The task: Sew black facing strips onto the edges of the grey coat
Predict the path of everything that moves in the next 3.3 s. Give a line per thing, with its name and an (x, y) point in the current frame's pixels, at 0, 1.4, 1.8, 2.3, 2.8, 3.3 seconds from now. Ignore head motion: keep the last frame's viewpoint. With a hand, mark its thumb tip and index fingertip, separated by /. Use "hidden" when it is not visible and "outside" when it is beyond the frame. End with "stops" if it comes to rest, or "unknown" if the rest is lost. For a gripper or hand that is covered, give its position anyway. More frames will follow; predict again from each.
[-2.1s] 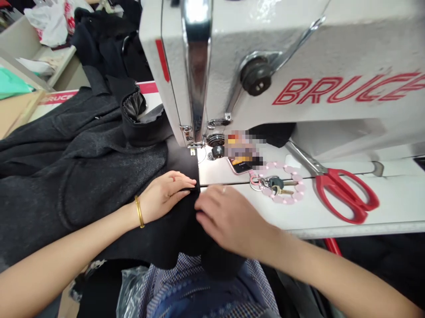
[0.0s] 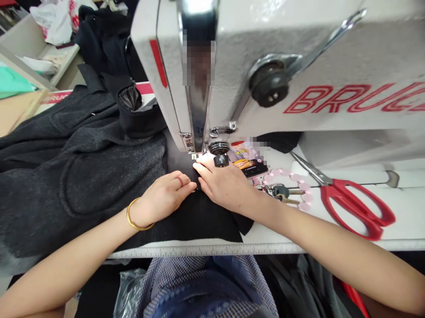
dark grey coat: (86, 168) (90, 164) (93, 166) (95, 163) stops
right hand: (201, 180)/(197, 172) (203, 188)/(204, 190) (201, 188)/(204, 187) (202, 188)/(206, 187) (201, 187)/(203, 188) (203, 191)/(203, 193)

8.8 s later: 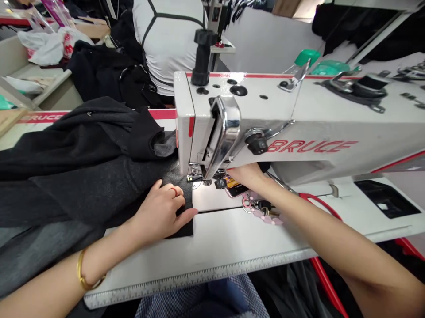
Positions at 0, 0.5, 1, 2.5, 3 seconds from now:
dark grey coat: (80, 172) (85, 172) (89, 172) (89, 172) (94, 167)
black facing strip: (184, 212) (190, 211) (191, 212) stops
red-handled scissors: (307, 199) (299, 202) (326, 229) (230, 206) (235, 205)
left hand: (192, 211)/(181, 210) (195, 216)/(196, 201) (192, 217)/(194, 199) stops
right hand: (225, 161)/(221, 161) (301, 210)/(299, 198) (327, 243)/(327, 227) (226, 209)/(238, 202) (236, 209)/(245, 201)

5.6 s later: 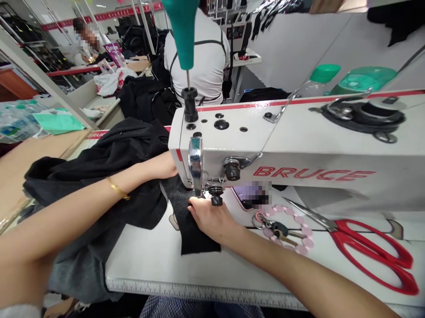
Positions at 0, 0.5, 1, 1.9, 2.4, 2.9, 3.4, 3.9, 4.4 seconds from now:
dark grey coat: (100, 172) (97, 171) (76, 197) (99, 174) (109, 164) (103, 182) (109, 186) (116, 186) (114, 183)
black facing strip: (194, 230) (188, 241) (175, 217) (183, 222) (185, 224) (187, 227) (182, 233) (185, 232) (182, 234)
right hand: (192, 206)/(196, 210) (171, 218)/(174, 200) (178, 214)/(177, 210) (202, 218)/(197, 221) (202, 218)/(198, 223) (207, 220)/(204, 226) (203, 228)/(201, 231) (198, 224)/(193, 222) (200, 235)/(192, 226)

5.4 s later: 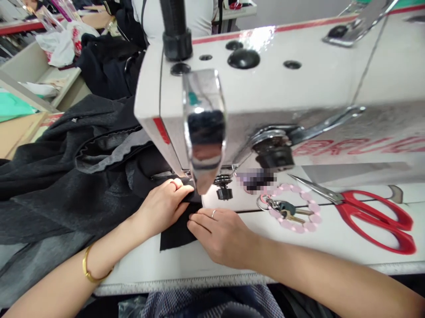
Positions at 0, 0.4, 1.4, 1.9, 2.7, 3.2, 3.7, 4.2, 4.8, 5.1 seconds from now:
dark grey coat: (80, 185) (33, 212) (8, 267) (2, 231) (30, 254) (30, 247) (40, 231) (26, 230) (46, 241) (88, 217)
black facing strip: (179, 230) (165, 244) outside (191, 304) outside (200, 305) (202, 311) outside (160, 304) (223, 298)
left hand: (185, 199)/(191, 191) (168, 217)/(173, 210) (55, 224)/(52, 195) (129, 221)/(147, 214) (182, 282)/(191, 272) (162, 271)/(182, 263) (192, 274)/(174, 280) (192, 283)/(216, 270) (145, 208)/(143, 214) (192, 212)/(191, 212)
right hand: (200, 229)/(192, 227) (183, 224)/(190, 205) (150, 292)/(138, 288) (186, 254)/(171, 241) (192, 272)/(190, 276) (205, 272)/(209, 280) (188, 267)/(197, 265) (211, 286)/(221, 282) (149, 250)/(148, 253) (202, 253)/(210, 269)

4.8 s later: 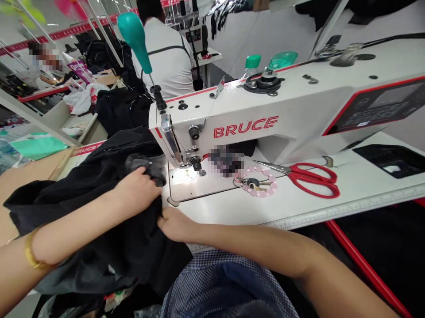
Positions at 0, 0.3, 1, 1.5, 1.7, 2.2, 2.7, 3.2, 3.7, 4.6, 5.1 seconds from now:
dark grey coat: (100, 208) (121, 195) (113, 199) (120, 182) (119, 180) (119, 172) (122, 170) (108, 185) (121, 178) (115, 180) (115, 179)
black facing strip: (169, 256) (211, 242) (210, 233) (211, 219) (211, 216) (208, 220) (210, 218) (205, 221) (207, 218) (206, 224) (191, 212)
left hand: (155, 191)/(154, 197) (188, 196)/(187, 197) (183, 204)/(185, 193) (184, 183)/(187, 180) (184, 182)/(185, 181) (181, 180)/(184, 179) (182, 178)/(183, 180) (188, 193)/(189, 192) (187, 189)/(188, 190) (187, 184)/(190, 183) (184, 189)/(188, 188)
right hand: (159, 219)/(158, 226) (195, 217)/(202, 227) (193, 199)/(190, 201) (197, 185)/(195, 189) (198, 186)/(195, 190) (194, 186)/(194, 190) (196, 187)/(194, 187) (193, 190)/(191, 188) (196, 189)/(195, 191) (177, 219)/(175, 213) (206, 206)/(192, 199)

